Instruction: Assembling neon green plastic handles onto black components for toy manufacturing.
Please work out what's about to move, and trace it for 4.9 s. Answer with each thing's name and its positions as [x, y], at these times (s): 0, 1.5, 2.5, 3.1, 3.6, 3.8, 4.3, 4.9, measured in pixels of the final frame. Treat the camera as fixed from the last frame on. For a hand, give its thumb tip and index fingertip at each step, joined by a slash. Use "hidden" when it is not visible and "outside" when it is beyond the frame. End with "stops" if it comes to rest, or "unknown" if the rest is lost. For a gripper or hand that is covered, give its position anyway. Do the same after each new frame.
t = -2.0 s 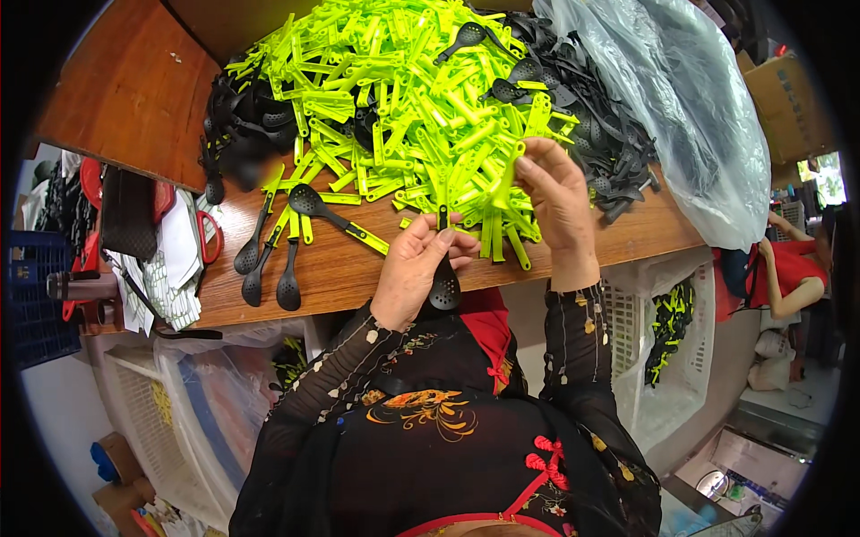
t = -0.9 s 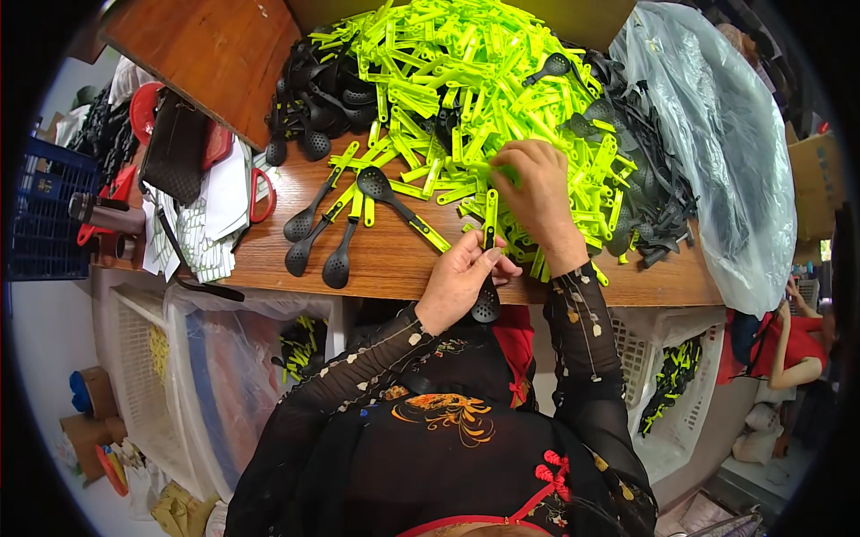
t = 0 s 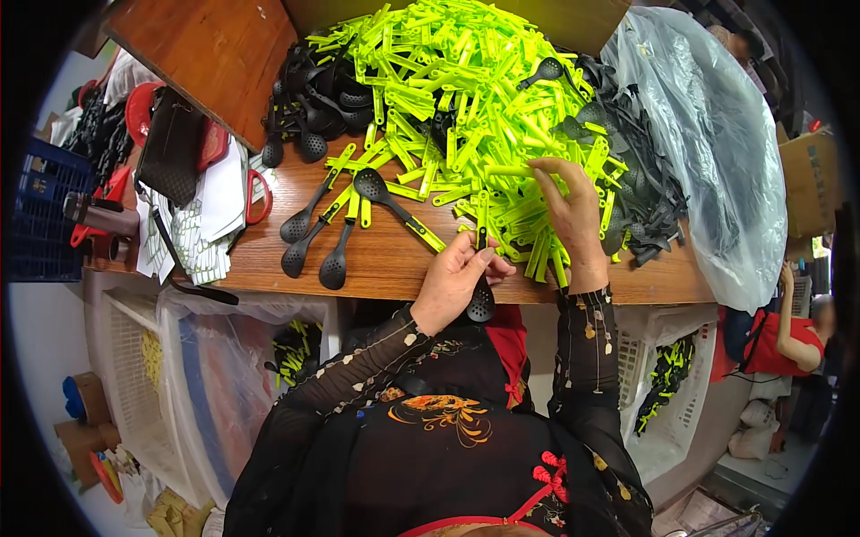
neon green plastic handle cover: hidden hidden hidden hidden hidden [550, 152] [539, 153] [524, 158]
right hand: [539, 173]/[536, 165] [511, 174]/[512, 166] [560, 167]/[558, 157] [563, 157]/[564, 143] [527, 171]/[535, 164] [554, 160]/[553, 146] [546, 169]/[541, 151] [528, 164]/[531, 161]

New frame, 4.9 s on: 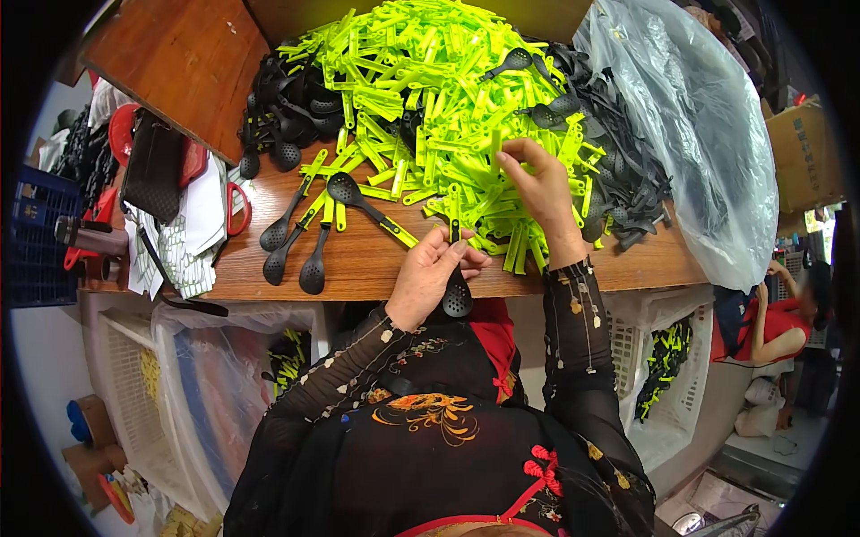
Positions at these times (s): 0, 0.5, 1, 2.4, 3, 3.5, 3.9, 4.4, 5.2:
black slotted toy spoon with green handle: [454, 251] [453, 251] [448, 245] [457, 252] [452, 250] [456, 256] [449, 253] [466, 245] [493, 267]
neon green plastic handle cover: [496, 150] [487, 161] [477, 215] [481, 222] [481, 222] [485, 233] [481, 233] [499, 230] [530, 257]
left hand: [462, 241]/[472, 234] [460, 239]/[471, 234] [456, 237]/[465, 221] [471, 248]/[477, 245] [471, 245]/[479, 233] [474, 254]/[478, 239] [463, 254]/[465, 232] [473, 251]/[476, 231] [499, 276]/[504, 256]
right hand: [500, 156]/[503, 153] [488, 173]/[495, 149] [496, 212]/[501, 196] [483, 223]/[480, 201] [477, 226]/[466, 210] [497, 223]/[481, 221] [469, 242]/[462, 221] [486, 239]/[484, 227] [502, 278]/[508, 264]

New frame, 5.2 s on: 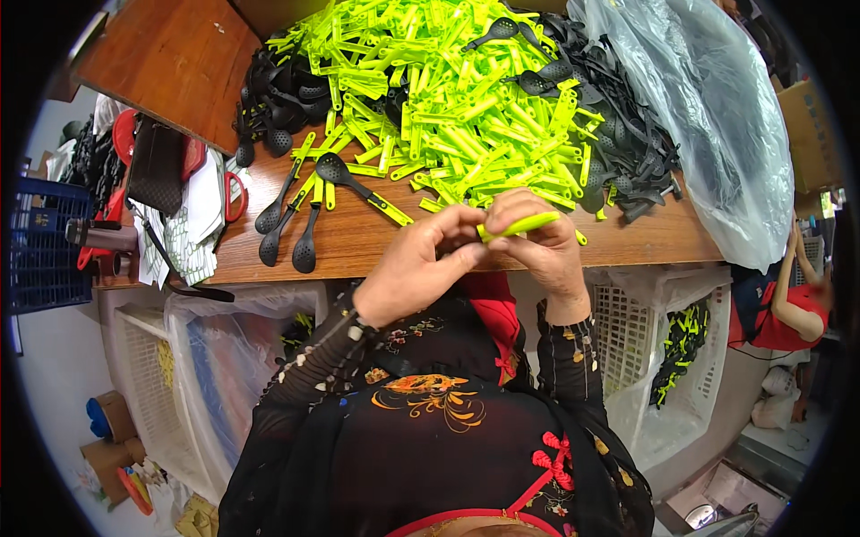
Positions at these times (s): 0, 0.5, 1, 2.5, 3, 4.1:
black slotted toy spoon with green handle: [478, 236] [473, 256] [345, 294] [353, 284] [345, 292] [366, 288]
neon green plastic handle cover: [519, 226] [497, 228] [347, 261] [355, 253] [344, 260] [367, 254]
small metal hammer: hidden hidden hidden hidden [663, 237] [408, 265]
left hand: [485, 246]/[491, 225] [474, 260]/[487, 244] [346, 298]/[357, 286] [355, 286]/[365, 281] [351, 293]/[361, 287] [367, 288]/[379, 279]
right hand: [489, 248]/[494, 233] [491, 242]/[480, 217] [408, 225]/[408, 214] [648, 205]/[658, 203] [663, 244]/[666, 227] [462, 272]/[436, 256]

